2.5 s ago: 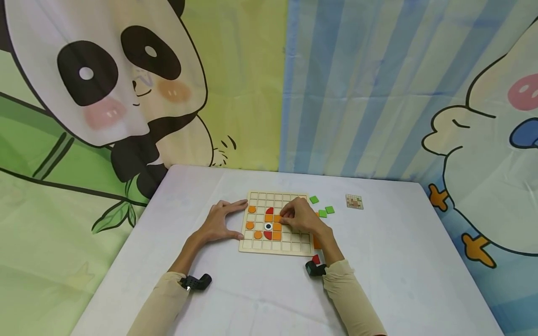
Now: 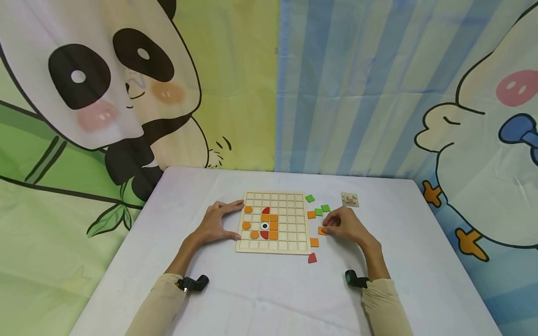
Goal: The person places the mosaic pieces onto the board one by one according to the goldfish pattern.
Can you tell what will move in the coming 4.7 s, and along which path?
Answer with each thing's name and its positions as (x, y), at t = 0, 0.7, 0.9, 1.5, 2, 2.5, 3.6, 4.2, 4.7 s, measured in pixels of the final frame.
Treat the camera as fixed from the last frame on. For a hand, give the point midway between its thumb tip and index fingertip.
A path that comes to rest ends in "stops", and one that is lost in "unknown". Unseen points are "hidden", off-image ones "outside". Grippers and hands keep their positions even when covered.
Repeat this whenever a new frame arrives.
orange square tile: (322, 231) (322, 230) (323, 230) (323, 227) (321, 220) (314, 218) (300, 216) (296, 214) (290, 213)
right hand: (322, 230) (324, 234) (324, 234) (325, 229) (323, 222) (315, 220) (301, 219) (296, 216) (291, 214)

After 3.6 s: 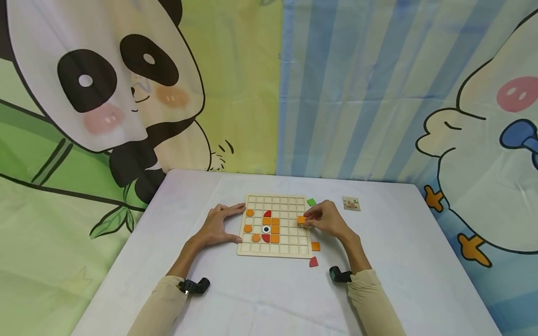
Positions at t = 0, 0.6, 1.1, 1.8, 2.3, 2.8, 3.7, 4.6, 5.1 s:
orange square tile: (302, 219) (298, 217) (291, 216) (285, 215) (282, 214) (280, 213) (276, 213) stops
right hand: (302, 222) (298, 219) (292, 217) (285, 215) (281, 214) (279, 214) stops

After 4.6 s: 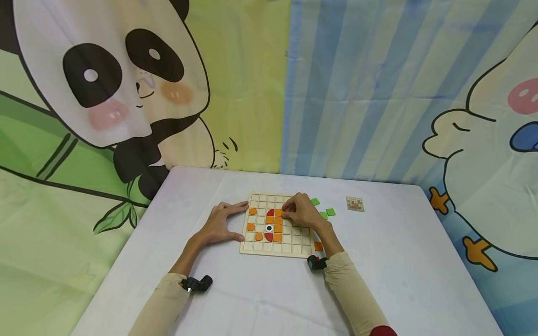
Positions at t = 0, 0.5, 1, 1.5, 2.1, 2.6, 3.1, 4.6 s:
orange square tile: (319, 246) (319, 246) (319, 246) (319, 246) (319, 246) (319, 246) (319, 245) (332, 230)
right hand: (279, 213) (278, 213) (285, 213) (304, 227) (320, 243) (320, 250) (321, 249) (333, 233)

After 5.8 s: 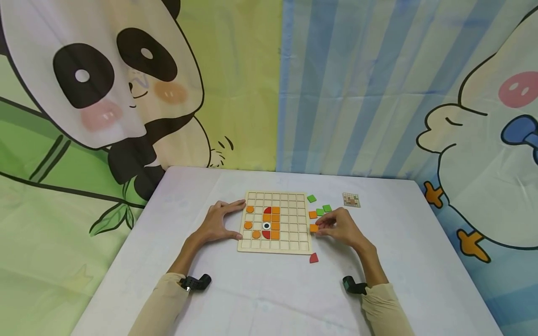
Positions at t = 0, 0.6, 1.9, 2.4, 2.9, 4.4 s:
orange square tile: (314, 228) (307, 229) (292, 235) (288, 236) stops
right hand: (315, 231) (308, 232) (292, 238) (288, 238) (284, 239) (275, 210)

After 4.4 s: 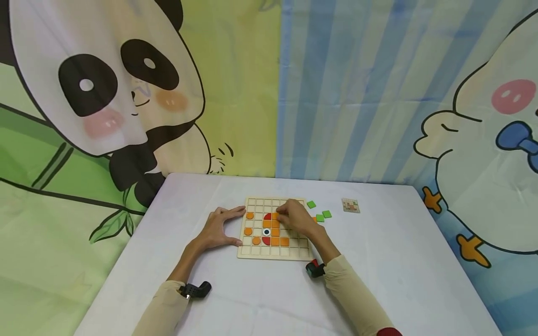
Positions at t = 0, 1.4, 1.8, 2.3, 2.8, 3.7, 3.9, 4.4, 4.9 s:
orange square tile: (276, 217) (276, 215) (284, 221) (286, 231) stops
orange square tile: (314, 219) hidden hidden hidden hidden (312, 220) (312, 219) (303, 218) (286, 223)
right hand: (275, 215) (275, 213) (283, 219) (285, 228) (283, 232) (313, 221) (312, 221) (301, 221) (285, 225)

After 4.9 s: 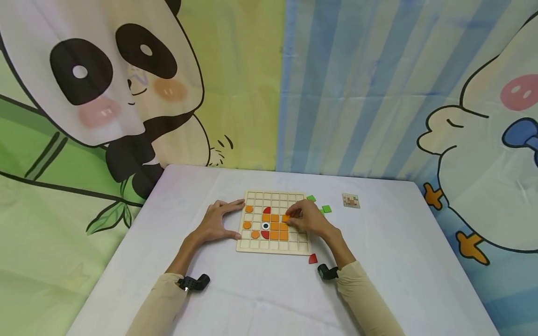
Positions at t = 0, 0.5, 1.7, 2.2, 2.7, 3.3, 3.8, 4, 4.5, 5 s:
red quarter-circle tile: (313, 259) (313, 259) (314, 258) (321, 256) (324, 254) (302, 237) (297, 237) (296, 235) stops
right hand: (284, 220) (284, 220) (312, 261) (320, 259) (321, 259) (298, 242) (295, 238) (294, 238) (291, 235) (321, 212)

